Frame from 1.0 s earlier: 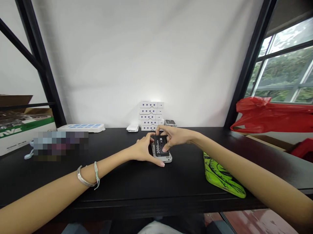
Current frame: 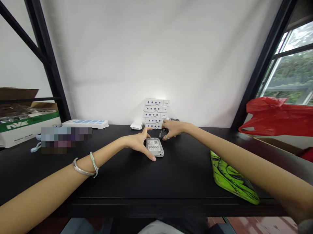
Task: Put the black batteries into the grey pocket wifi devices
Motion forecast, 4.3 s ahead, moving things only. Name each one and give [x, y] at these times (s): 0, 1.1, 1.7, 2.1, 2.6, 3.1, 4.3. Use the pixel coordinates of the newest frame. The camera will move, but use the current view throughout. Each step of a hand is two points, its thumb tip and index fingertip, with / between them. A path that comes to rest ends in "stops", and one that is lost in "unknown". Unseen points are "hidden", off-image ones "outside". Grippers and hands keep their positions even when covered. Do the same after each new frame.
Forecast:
grey pocket wifi device: [155, 148] [151, 134] stops
grey pocket wifi device: [175, 120] [175, 123] [158, 143] [158, 146] [167, 155] [168, 155] [164, 152]
black battery: [175, 120] [175, 121] [157, 142] [157, 145] [166, 152] [168, 151] [166, 132]
left hand: [155, 159]/[152, 129] [152, 139]/[147, 120] [163, 146]/[163, 138] [164, 153]/[160, 142] [171, 168]/[163, 136] [170, 168]/[161, 136] [169, 166]/[157, 136]
right hand: [165, 141]/[160, 132] [175, 129]/[172, 117] [174, 135]/[172, 134] [168, 144]/[164, 141] [163, 153]/[164, 146] [168, 157]/[163, 145] [164, 138]/[161, 132]

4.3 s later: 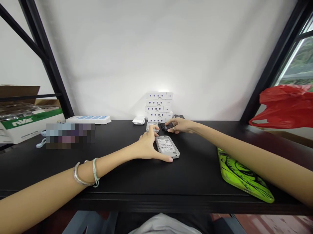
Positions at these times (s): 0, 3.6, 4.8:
grey pocket wifi device: [167, 147] [157, 121] [157, 121]
grey pocket wifi device: [179, 117] [172, 142] [171, 144]
black battery: [169, 126] [173, 121] hidden
black battery: [179, 116] [172, 139] [174, 121]
left hand: [173, 162]/[160, 131] [161, 125]/[160, 102] [170, 157]/[161, 126]
right hand: [167, 132]/[164, 127] [180, 160]/[161, 130] [172, 123]/[168, 119]

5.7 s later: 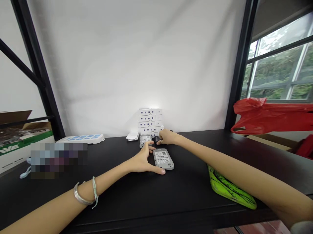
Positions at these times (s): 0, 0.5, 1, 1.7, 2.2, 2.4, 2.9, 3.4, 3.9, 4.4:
grey pocket wifi device: [163, 159] [147, 139] stops
grey pocket wifi device: hidden hidden [170, 135] [160, 159] [162, 159] [163, 162] [162, 160] [159, 161] [146, 136] [146, 136]
grey pocket wifi device: [170, 138] [170, 138] [170, 138] [170, 138] [170, 138] [170, 138] [170, 138] [170, 138] [170, 138] [165, 155]
black battery: hidden hidden [170, 133] [160, 157] [160, 157] [160, 152] [159, 138] stops
black battery: hidden hidden hidden [169, 136] [169, 136] hidden hidden hidden [170, 136] [165, 153]
left hand: [163, 173]/[155, 143] [151, 144]/[143, 130] [147, 143]/[144, 128] [167, 177]/[159, 148] [165, 174]/[157, 144] [164, 173]/[156, 145] [163, 174]/[154, 143] [160, 170]/[153, 141] [148, 141]/[140, 123] [158, 167]/[156, 141]
right hand: [158, 145]/[162, 143] [159, 141]/[160, 139] [171, 141]/[169, 126] [167, 172]/[161, 153] [167, 168]/[159, 150] [166, 164]/[159, 145] [160, 135]/[160, 135] [160, 140]/[159, 132] [171, 145]/[169, 132] [176, 166]/[164, 146]

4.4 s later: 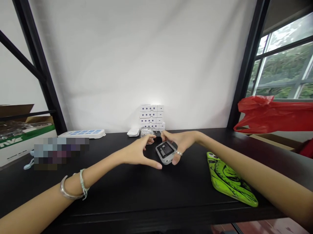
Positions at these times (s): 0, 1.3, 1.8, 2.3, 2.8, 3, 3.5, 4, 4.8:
grey pocket wifi device: [166, 151] [162, 157] [164, 160] [163, 158] [160, 158] [149, 132] [147, 129] [147, 129] [157, 157]
black battery: [166, 150] [160, 154] [161, 150] [162, 133] [158, 134] stops
left hand: [159, 163]/[157, 138] [161, 170]/[158, 139] [163, 171]/[158, 138] [160, 173]/[155, 139] [158, 168]/[154, 138] [151, 141]/[143, 122] [139, 129]/[135, 127] [140, 128]/[135, 138] [151, 149]/[146, 157]
right hand: [177, 162]/[165, 142] [162, 165]/[160, 150] [164, 163]/[159, 144] [163, 132]/[165, 129] [164, 137]/[162, 130] [176, 135]/[175, 132] [188, 137]/[191, 136] [188, 137]/[190, 138] [155, 134]/[161, 133]

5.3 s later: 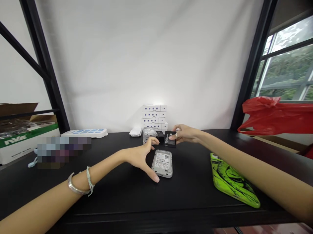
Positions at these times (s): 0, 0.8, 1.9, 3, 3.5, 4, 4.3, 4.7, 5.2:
grey pocket wifi device: [149, 132] [149, 132] [150, 132] [165, 164] [168, 164] [165, 162] [179, 133] [174, 133] [175, 134]
grey pocket wifi device: [162, 163] [166, 160] [175, 135] hidden hidden [174, 137] stops
black battery: [160, 134] [160, 134] [160, 134] [170, 137] [164, 150] [164, 158] [180, 131] [174, 131] [174, 131]
black battery: [170, 139] [165, 158] [175, 134] hidden hidden [172, 134] [172, 134] hidden hidden
left hand: [158, 179]/[161, 144] [166, 176]/[160, 141] [148, 129]/[141, 134] [163, 176]/[157, 148] [167, 175]/[157, 144] [167, 175]/[156, 144] [160, 148]/[152, 141] [151, 138]/[148, 138] [146, 131]/[141, 135]
right hand: [169, 140]/[170, 131] [174, 178]/[159, 155] [172, 136]/[174, 133] [173, 138]/[167, 126] [165, 157]/[164, 142] [176, 178]/[158, 153] [185, 138]/[179, 129] [178, 137]/[173, 131] [176, 137]/[172, 131]

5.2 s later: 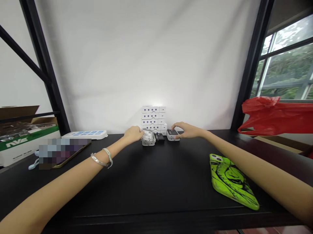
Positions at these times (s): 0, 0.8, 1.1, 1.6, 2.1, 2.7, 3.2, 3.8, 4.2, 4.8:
grey pocket wifi device: [148, 141] [148, 141] [148, 141] [148, 141] [148, 141] [149, 138] [159, 159] stops
grey pocket wifi device: [149, 136] [157, 165] [160, 163] [162, 164] [172, 141] [173, 131] stops
black battery: hidden hidden hidden hidden hidden [160, 138] [160, 138] [163, 136] [162, 154] [161, 156]
black battery: [159, 137] [165, 142] [165, 141] [161, 160] [172, 140] [173, 130] stops
left hand: [145, 132]/[141, 136] [155, 184]/[158, 150] [161, 182]/[158, 144] [163, 179]/[156, 141] [157, 149]/[151, 143] [146, 136]/[143, 136] [154, 151]/[149, 159] [164, 177]/[158, 143] [165, 171]/[153, 136] [165, 172]/[156, 138]
right hand: [175, 138]/[171, 132] [166, 148]/[161, 136] [164, 138]/[163, 132] [160, 162]/[158, 157] [180, 152]/[172, 140] [177, 136]/[173, 130] [159, 142]/[160, 141] [163, 148]/[157, 133] [163, 160]/[154, 150] [170, 176]/[152, 148]

